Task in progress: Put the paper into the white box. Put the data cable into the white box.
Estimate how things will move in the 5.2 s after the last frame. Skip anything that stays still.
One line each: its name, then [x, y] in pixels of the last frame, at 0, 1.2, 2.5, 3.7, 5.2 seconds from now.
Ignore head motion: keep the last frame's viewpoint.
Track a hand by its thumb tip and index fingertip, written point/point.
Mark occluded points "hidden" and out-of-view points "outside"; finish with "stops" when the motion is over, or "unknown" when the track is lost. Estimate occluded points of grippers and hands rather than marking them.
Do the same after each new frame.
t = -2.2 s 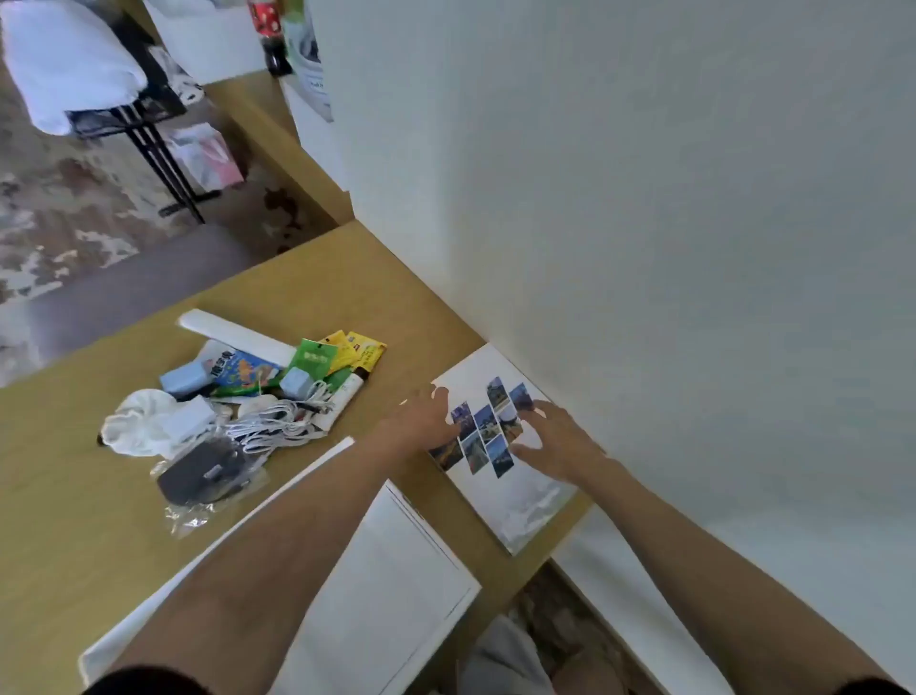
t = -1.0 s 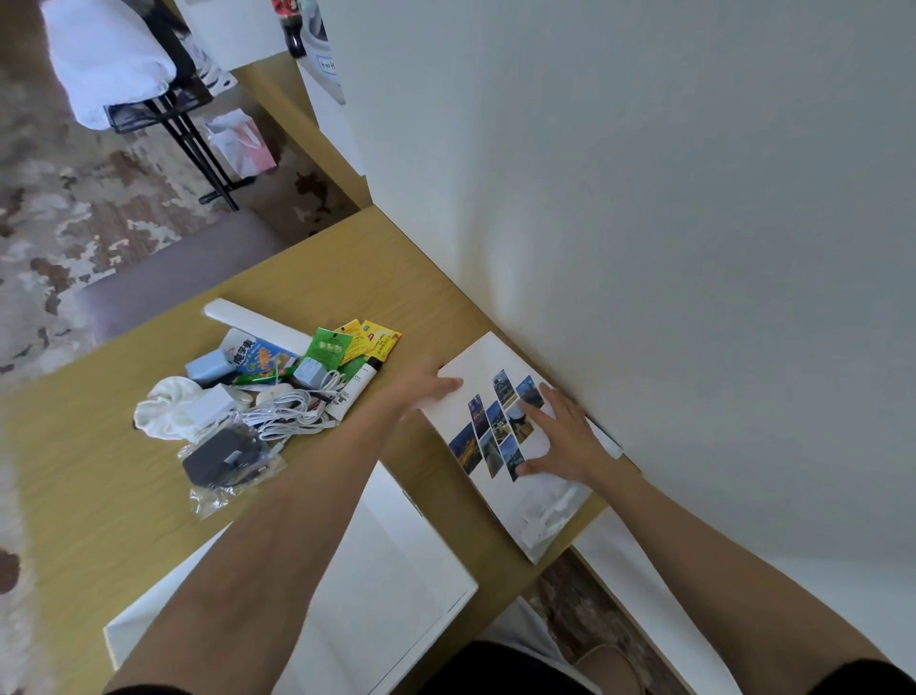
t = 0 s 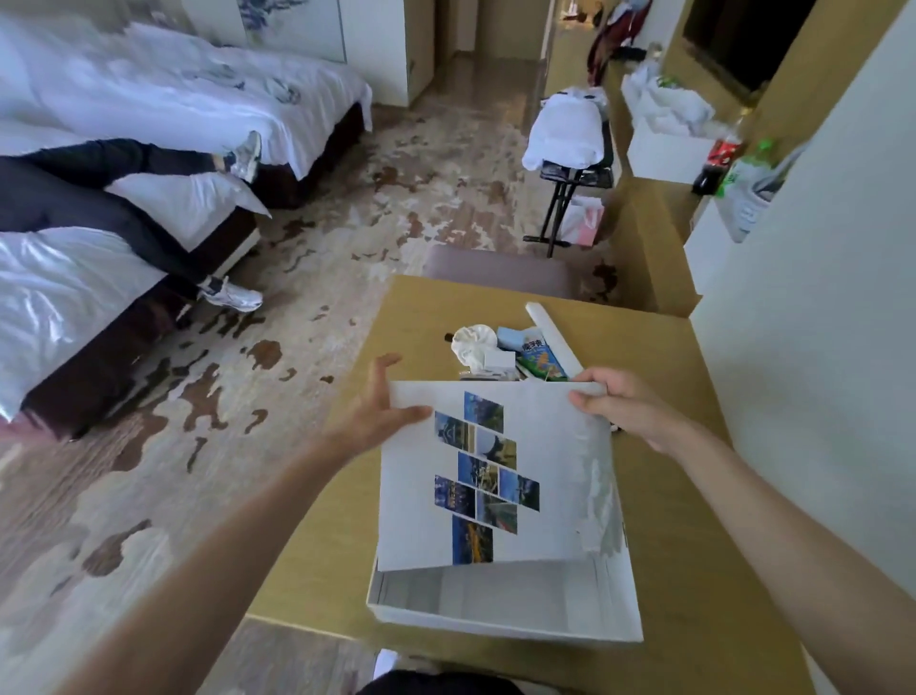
white paper with photo collage: [495, 473] [502, 549] [494, 550] stops
large coiled white data cable: [538, 402] [538, 402] [550, 379] [498, 392] [477, 489]
left hand: [429, 409]/[406, 364] [465, 502]/[480, 472] [528, 394]/[531, 392] [460, 409]/[454, 397] [465, 495]/[460, 484]
right hand: [567, 396]/[564, 396] [570, 498]/[563, 483] [553, 371]/[560, 358] [524, 408]/[525, 378] [473, 502]/[471, 484]

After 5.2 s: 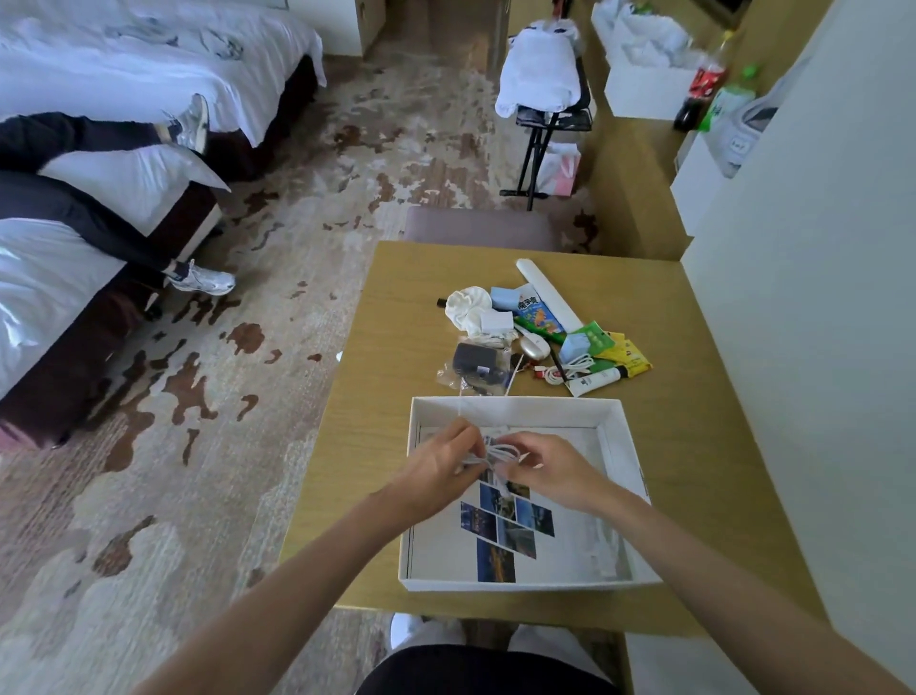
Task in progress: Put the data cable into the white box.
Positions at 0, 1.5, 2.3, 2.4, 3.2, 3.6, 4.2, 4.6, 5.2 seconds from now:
large coiled white data cable: [494, 454] [462, 455] stops
small coiled white data cable: [567, 368] [567, 368] [573, 373] [574, 373] [568, 356] [496, 452] [468, 467] [465, 465] [462, 498]
left hand: [485, 462]/[478, 451] [507, 357]/[510, 367] [569, 365]/[544, 363] [568, 369]/[544, 365] [563, 364]/[562, 360] [476, 458]/[476, 444] [444, 466]/[443, 465] [434, 436]/[447, 430] [466, 367]/[472, 369]
right hand: [493, 468]/[488, 450] [583, 361]/[574, 363] [587, 371]/[585, 364] [588, 372]/[585, 366] [592, 361]/[592, 349] [496, 463]/[493, 434] [462, 492]/[466, 464] [464, 485]/[469, 478] [510, 387]/[505, 389]

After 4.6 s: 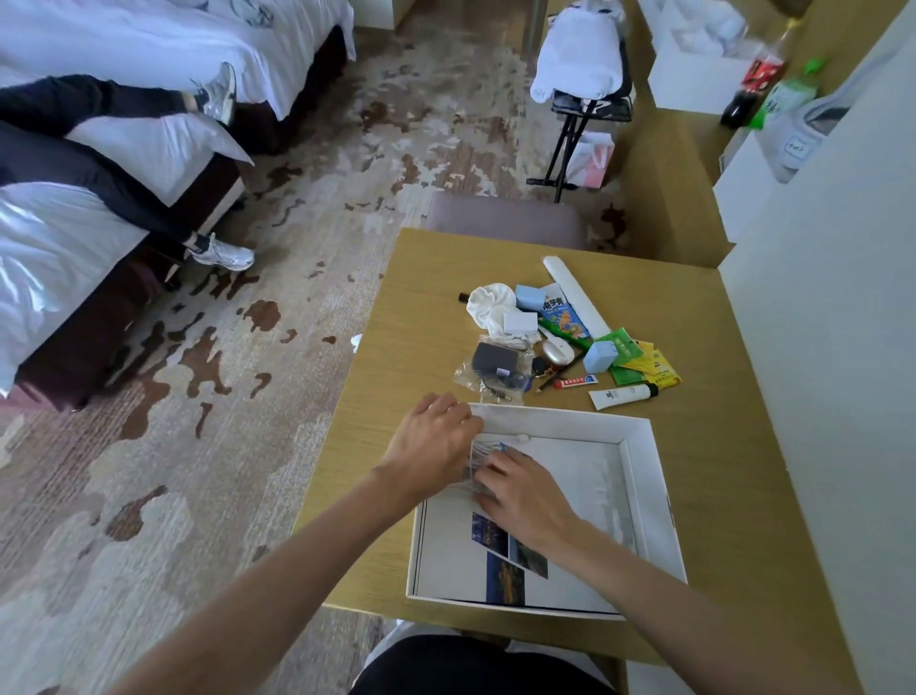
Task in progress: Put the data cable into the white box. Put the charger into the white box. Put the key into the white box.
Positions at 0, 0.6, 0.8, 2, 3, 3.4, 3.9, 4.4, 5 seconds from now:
small coiled white data cable: [479, 473] [477, 492] stops
black charger in clear bag: [497, 365] [497, 365] [510, 367] [526, 349] [572, 479] [577, 471] stops
keys with blue fob and brown tag: [541, 373] [541, 373] [541, 373] [541, 373] [541, 373] [541, 373] [538, 369] [536, 371] [521, 350]
left hand: [450, 444]/[464, 438] [487, 373]/[494, 375] [498, 362]/[505, 367] [505, 337]/[496, 321] [534, 399]/[535, 398] [537, 385]/[536, 392] [535, 388]/[527, 371] [532, 390]/[528, 387] [513, 320]/[515, 328]
right hand: [477, 495]/[483, 488] [533, 398]/[528, 399] [544, 380]/[539, 377] [531, 321]/[548, 322] [610, 445]/[603, 440] [588, 463]/[590, 445] [592, 374]/[590, 381] [596, 378]/[591, 379] [579, 387]/[573, 383]

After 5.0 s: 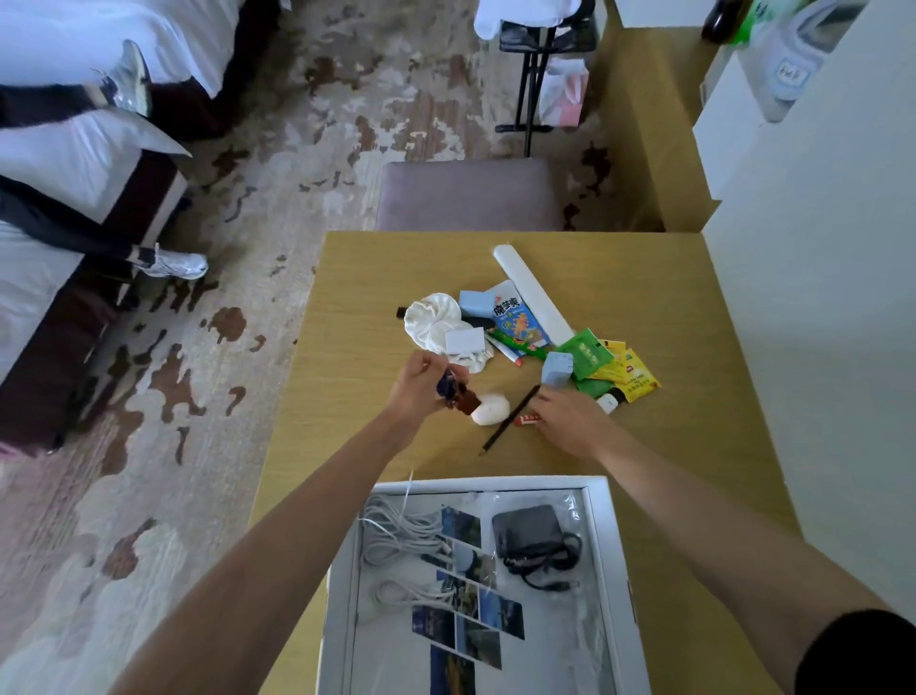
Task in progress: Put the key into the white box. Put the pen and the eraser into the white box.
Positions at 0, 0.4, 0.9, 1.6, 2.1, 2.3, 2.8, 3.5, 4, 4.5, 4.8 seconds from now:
keys with blue fob and brown tag: [457, 391] [422, 396] [448, 592] [484, 574] [480, 569] [470, 592] [463, 564] stops
small red and white toothpaste tube: [531, 418] [524, 383] [503, 510] [541, 601] [555, 645] stops
white rounded case: [490, 410] [490, 410] [490, 410] [490, 410] [490, 410] [490, 410] [490, 410] [496, 413] [459, 396] [445, 432] [469, 539]
black pencil: [511, 418] [511, 418] [511, 418] [511, 418] [511, 418] [511, 418] [511, 418] [511, 418] [503, 428] [483, 400] [521, 408]
left hand: [442, 356]/[445, 367] [403, 343]/[412, 356] [463, 495]/[467, 511] [482, 615]/[475, 556] [472, 562]/[474, 543] [484, 551]/[478, 539] [495, 473]/[495, 466] [473, 419]/[499, 391] [467, 419]/[461, 387] [463, 464]/[443, 413] [490, 578]/[473, 512]
right hand: [537, 414]/[531, 407] [526, 400]/[526, 396] [510, 531]/[510, 534] [551, 624]/[554, 618] [566, 666]/[569, 655] [580, 627]/[580, 633] [583, 501]/[575, 499] [567, 426]/[556, 417] [516, 414]/[502, 408] [494, 402]/[496, 406] [512, 395]/[511, 390]

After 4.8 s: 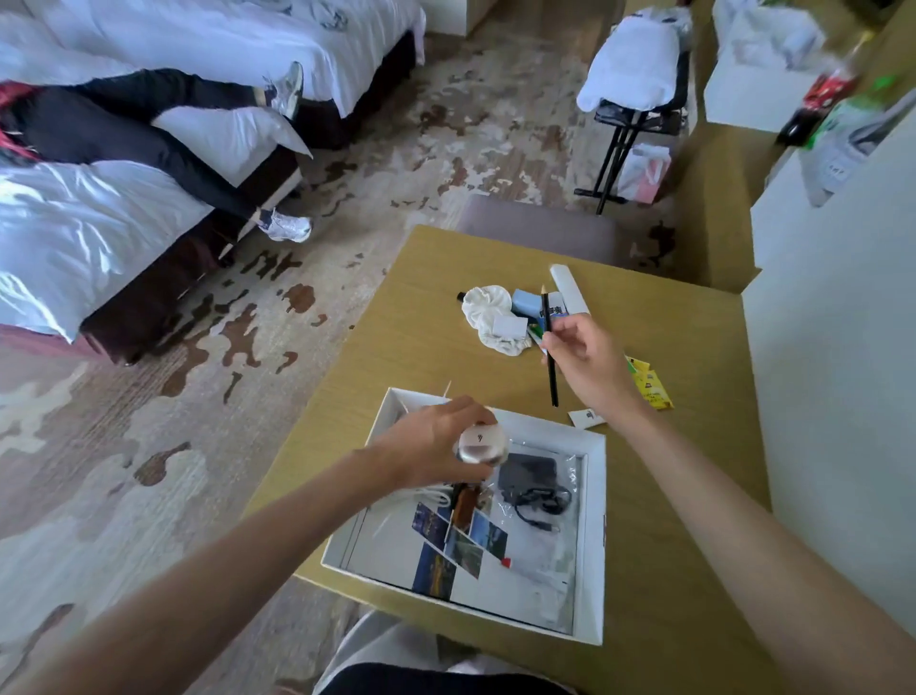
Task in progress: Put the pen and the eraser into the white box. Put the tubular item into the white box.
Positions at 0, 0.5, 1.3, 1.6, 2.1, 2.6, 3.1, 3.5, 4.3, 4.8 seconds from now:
white rounded case: [482, 444] [457, 530] [487, 544] stops
black pencil: [550, 347] [531, 508] [510, 499] [457, 511] [475, 516] stops
light blue block: [583, 366] [583, 366] [583, 366] [583, 366] [583, 366] [583, 366] [585, 363] [582, 353] [442, 457] [415, 553]
white tube with black cap: [591, 417] [591, 417] [591, 417] [591, 417] [591, 417] [591, 417] [593, 423] [622, 396] [469, 446] [433, 530]
left hand: [494, 467]/[491, 421] [457, 553]/[467, 508] [453, 482]/[454, 475] [418, 452]/[423, 450] [468, 418]/[478, 415] [536, 374]/[542, 381] [581, 373]/[586, 345] [590, 352]/[576, 349] [436, 476]/[434, 441] [399, 498]/[426, 462]
right hand: [545, 334]/[545, 332] [514, 490]/[517, 488] [523, 514]/[519, 508] [461, 521]/[460, 519] [532, 435]/[529, 435] [618, 411]/[606, 393] [616, 421]/[607, 408] [616, 402]/[620, 389] [442, 484]/[455, 460] [420, 569]/[435, 547]

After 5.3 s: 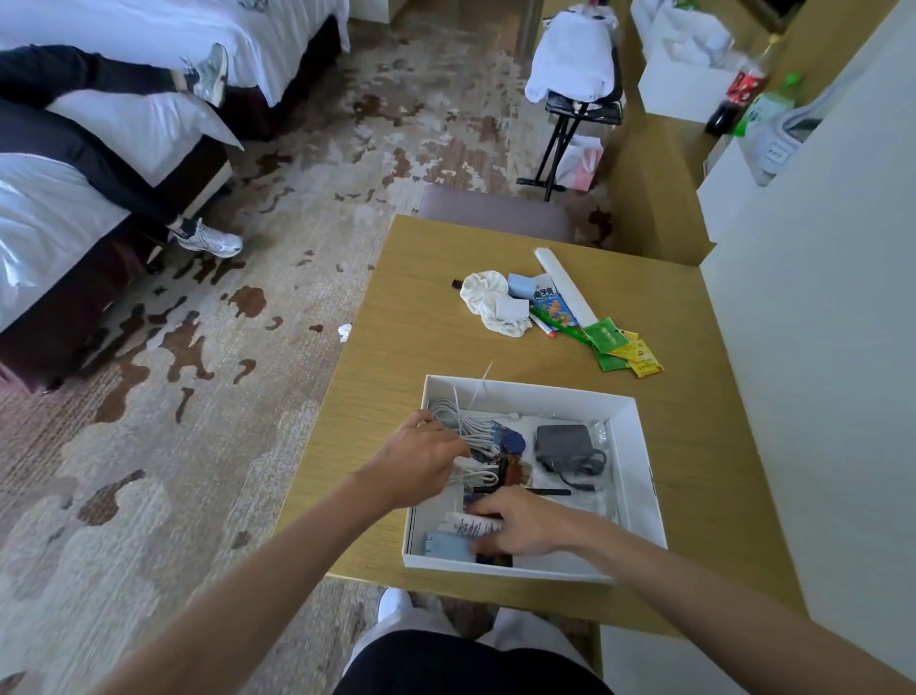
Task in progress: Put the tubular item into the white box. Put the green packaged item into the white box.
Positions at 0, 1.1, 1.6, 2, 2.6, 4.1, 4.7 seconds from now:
white rectangular block: [512, 308] [512, 308] [512, 308] [519, 309] [515, 308] [523, 542] [494, 548]
slim green packaged stick: [561, 325] [561, 325] [561, 325] [552, 315] [574, 314] [562, 507] [512, 525]
left hand: [446, 459]/[464, 455] [446, 377]/[457, 382] [517, 335]/[521, 340] [517, 318]/[516, 305] [520, 310]/[517, 290] [475, 534]/[485, 531] [452, 535]/[464, 520]
right hand: [466, 547]/[475, 539] [493, 447]/[484, 442] [572, 337]/[562, 333] [569, 320]/[564, 310] [571, 312]/[569, 317] [532, 540]/[542, 524] [502, 556]/[521, 549]

